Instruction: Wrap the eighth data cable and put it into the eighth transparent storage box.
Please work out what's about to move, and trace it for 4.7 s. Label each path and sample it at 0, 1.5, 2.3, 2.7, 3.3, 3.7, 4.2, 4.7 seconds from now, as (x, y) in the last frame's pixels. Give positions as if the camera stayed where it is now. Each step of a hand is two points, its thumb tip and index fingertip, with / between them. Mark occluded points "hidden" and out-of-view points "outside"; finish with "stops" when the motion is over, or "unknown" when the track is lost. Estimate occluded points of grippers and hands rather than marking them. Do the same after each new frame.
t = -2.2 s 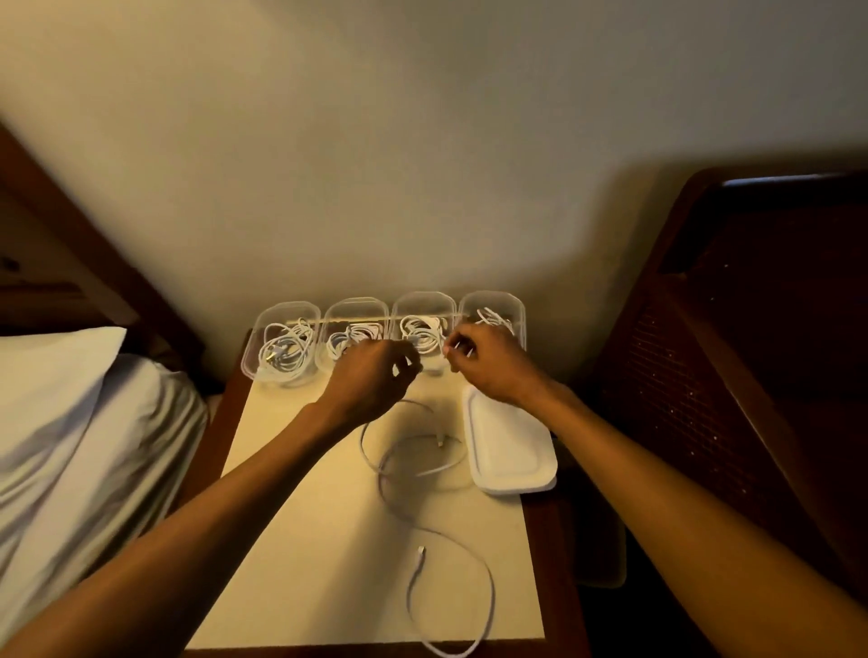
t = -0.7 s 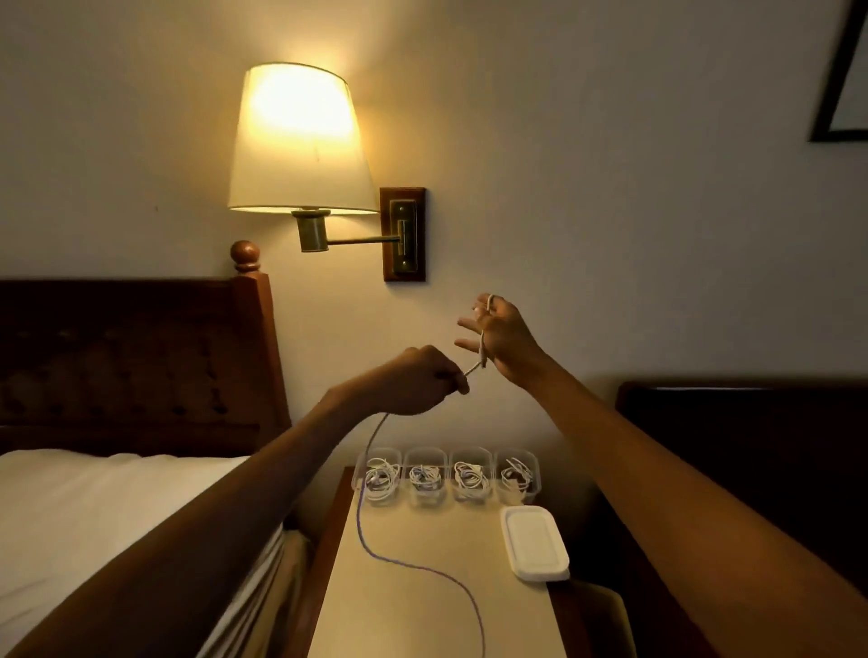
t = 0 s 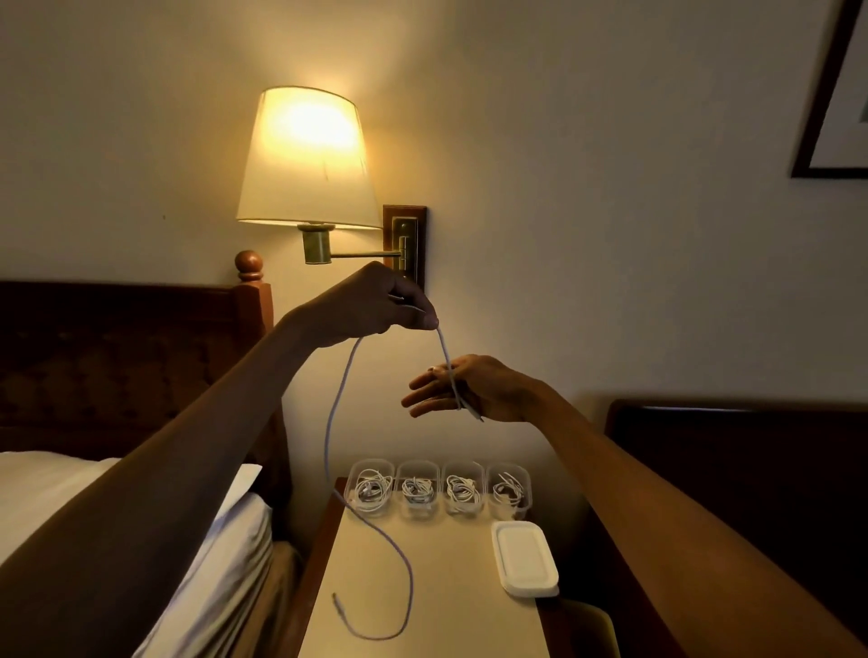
white data cable: (339, 393) (453, 361) (451, 377) (473, 367) (481, 359) (463, 384) (483, 356) (483, 381)
left hand: (433, 322)/(436, 321) (439, 384)/(453, 385) (423, 336)/(420, 333) (411, 352)/(417, 358) (462, 389)/(472, 406) (433, 344)/(431, 342) (408, 378)/(425, 378) (453, 393)/(461, 403)
right hand: (432, 374)/(410, 393) (461, 310)/(445, 320) (439, 360)/(405, 382) (460, 325)/(418, 339) (467, 324)/(457, 328) (445, 355)/(419, 384) (480, 310)/(443, 323) (468, 346)/(459, 363)

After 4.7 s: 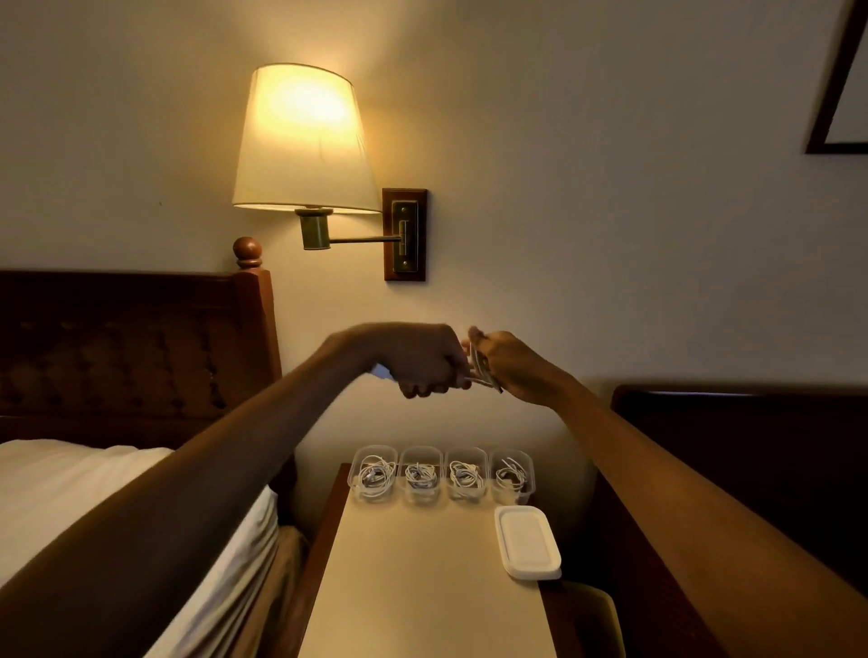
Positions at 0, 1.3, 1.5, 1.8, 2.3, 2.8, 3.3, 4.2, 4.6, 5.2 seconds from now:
white data cable: (483, 365) (483, 362) (491, 358) (485, 363) (482, 361) (470, 362) (464, 363) (455, 386) (455, 371) (453, 355)
left hand: (453, 378)/(461, 388) (452, 342)/(460, 343) (474, 349)/(471, 348) (479, 365)/(470, 357) (477, 361)/(480, 350) (467, 382)/(461, 352) (461, 362)/(468, 337) (412, 406)/(430, 401) (406, 373)/(412, 369) (436, 358)/(444, 360)
right hand: (469, 331)/(460, 348) (482, 322)/(475, 350) (492, 320)/(476, 341) (488, 326)/(480, 350) (487, 317)/(478, 353) (493, 319)/(474, 360) (473, 319)/(459, 356) (460, 342)/(456, 377) (471, 327)/(462, 365) (478, 322)/(459, 351)

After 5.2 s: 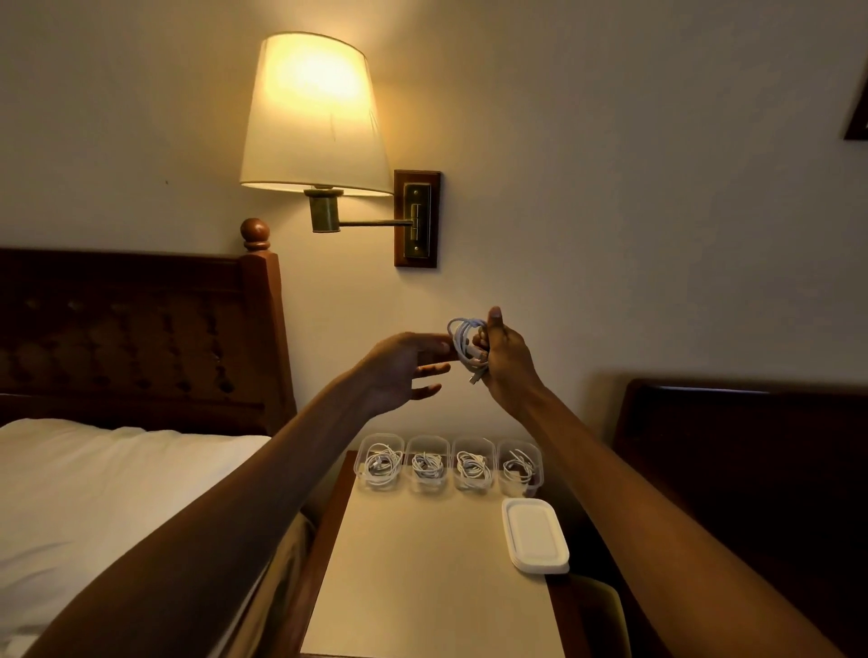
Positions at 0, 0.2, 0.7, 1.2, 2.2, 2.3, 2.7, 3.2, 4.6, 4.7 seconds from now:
white data cable: (468, 345) (465, 348) (467, 358) (484, 363) (528, 438) (528, 440) (522, 461) (523, 465) (428, 565) (428, 565)
transparent storage box: (519, 468) (519, 468) (519, 468) (519, 468) (519, 468) (519, 468) (519, 468) (524, 465) (444, 523) (437, 535)
left hand: (450, 348)/(458, 350) (470, 347)/(470, 357) (467, 372)/(468, 368) (463, 386)/(472, 357) (513, 436)/(516, 432) (513, 437)/(517, 433) (512, 453)/(513, 456) (514, 463)/(514, 461) (418, 512)/(414, 510) (410, 525)/(405, 522)
right hand: (495, 312)/(473, 341) (485, 316)/(457, 335) (483, 321)/(474, 351) (495, 327)/(489, 352) (533, 437)/(538, 444) (538, 438)/(541, 445) (536, 466)/(531, 463) (530, 467)/(541, 459) (465, 511)/(473, 508) (459, 522)/(466, 520)

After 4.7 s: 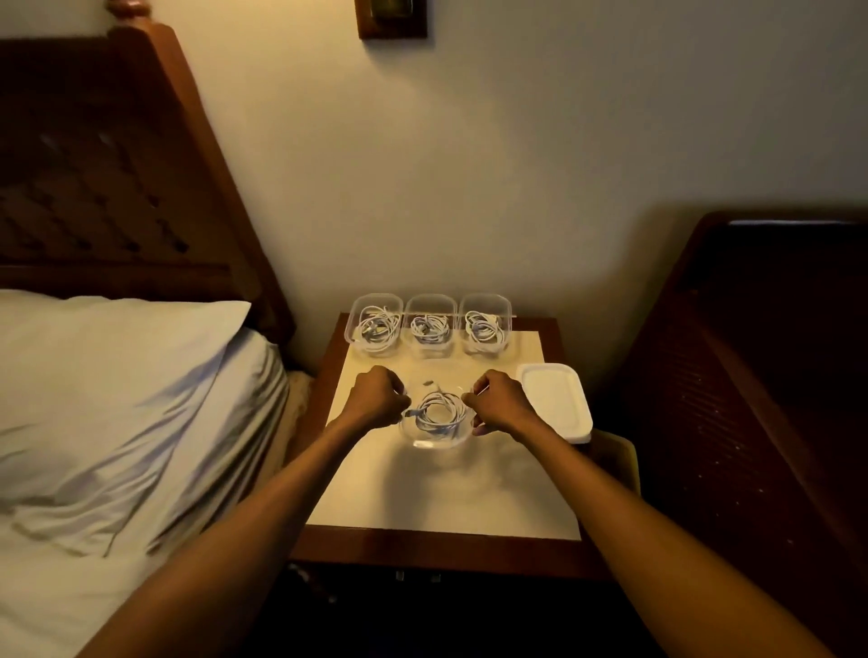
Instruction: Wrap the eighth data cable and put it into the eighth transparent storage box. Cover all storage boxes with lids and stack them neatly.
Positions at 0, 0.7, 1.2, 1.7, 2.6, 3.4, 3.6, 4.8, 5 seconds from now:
transparent storage box: (438, 412) (427, 445) stops
white plastic lid: (555, 400) (555, 400) (552, 402) (529, 409) (434, 407) (427, 431) stops
left hand: (407, 401)/(401, 397) (424, 383)/(420, 378) (534, 399)/(514, 394) (510, 409)/(485, 403) (404, 402)/(395, 397) (400, 423)/(391, 395) (400, 426)/(396, 403) (396, 401)/(390, 403) (399, 382)/(401, 394)
right hand: (463, 397)/(472, 394) (502, 386)/(502, 392) (580, 403)/(584, 398) (558, 414)/(560, 411) (456, 405)/(470, 401) (454, 421)/(457, 392) (452, 419)/(456, 391) (458, 400)/(472, 414) (450, 388)/(459, 403)

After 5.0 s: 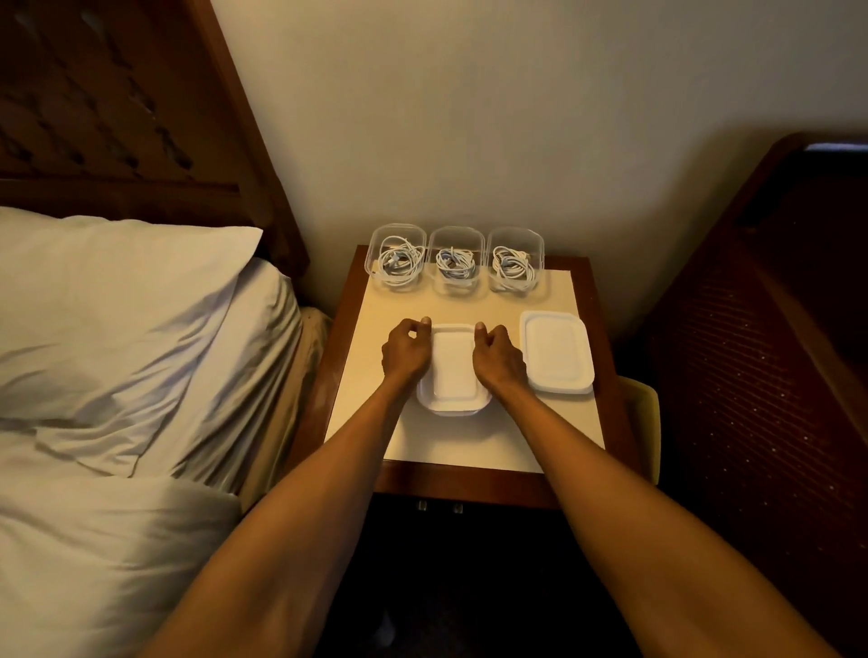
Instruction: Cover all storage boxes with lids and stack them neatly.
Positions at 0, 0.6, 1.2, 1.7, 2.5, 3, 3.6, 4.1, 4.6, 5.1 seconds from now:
transparent storage box: (454, 384) (439, 381) (374, 385) stops
transparent storage box: (515, 261) (515, 261) (515, 261) (516, 260) (519, 269) (474, 389) stops
white plastic lid: (454, 368) (438, 366) (373, 370) (366, 369) stops
white plastic lid: (556, 351) (556, 351) (556, 351) (556, 351) (556, 351) (556, 351) (555, 350) (555, 352) (523, 332) (477, 381)
left hand: (426, 316)/(426, 330) (420, 330)/(409, 328) (348, 324)/(345, 323) (474, 246)/(472, 269) (489, 266)/(489, 266) (442, 380)/(438, 391) (520, 330)/(512, 325) (529, 334)/(520, 319) (500, 319)/(487, 307) (447, 364)/(439, 359)
right hand: (480, 325)/(487, 342) (473, 330)/(474, 347) (413, 323)/(423, 340) (539, 260)/(553, 265) (551, 290)/(546, 306) (509, 398)/(499, 420) (585, 347)/(595, 339) (587, 351)/(594, 347) (560, 326)/(570, 335) (507, 369)/(520, 382)

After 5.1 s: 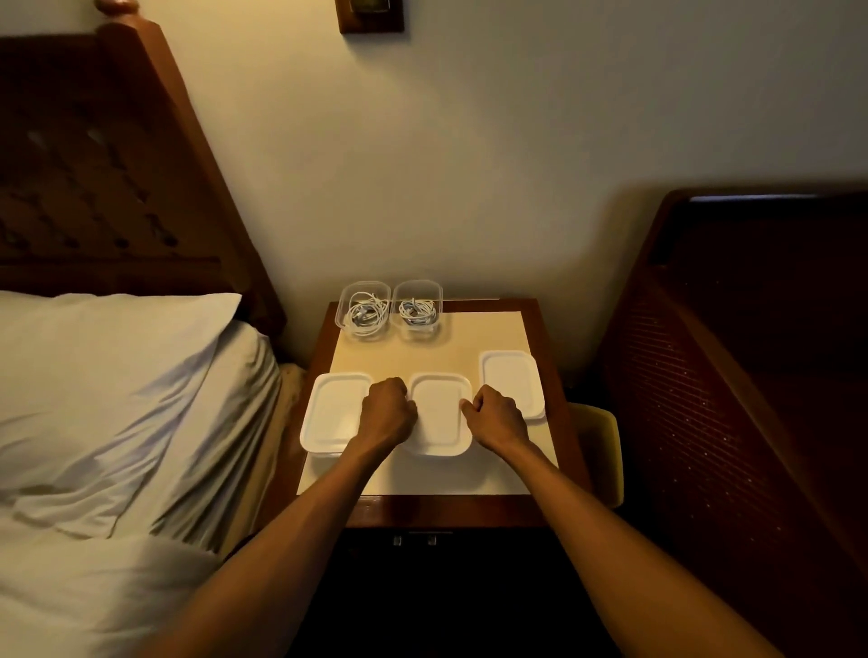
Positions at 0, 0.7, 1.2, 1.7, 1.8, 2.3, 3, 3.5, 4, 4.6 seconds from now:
transparent storage box: (439, 429) (439, 429) (435, 427) (436, 424) (435, 424) (436, 425) (438, 427) (433, 425) (334, 401) (335, 416)
white plastic lid: (439, 414) (435, 409) (435, 412) (437, 409) (436, 409) (437, 415) (438, 412) (434, 411) (338, 382) (339, 399)
left hand: (409, 399)/(402, 396) (407, 393)/(399, 381) (405, 405)/(397, 380) (410, 385)/(401, 385) (407, 370)/(400, 378) (412, 366)/(413, 378) (427, 400)/(402, 388) (407, 397)/(401, 394) (303, 371)/(309, 367) (305, 389)/(310, 390)
right hand: (462, 400)/(476, 410) (459, 394)/(469, 407) (461, 394)/(465, 409) (461, 379)/(483, 385) (458, 370)/(477, 375) (457, 368)/(461, 378) (462, 396)/(467, 406) (459, 393)/(465, 398) (361, 364)/(371, 366) (364, 384)/(373, 392)

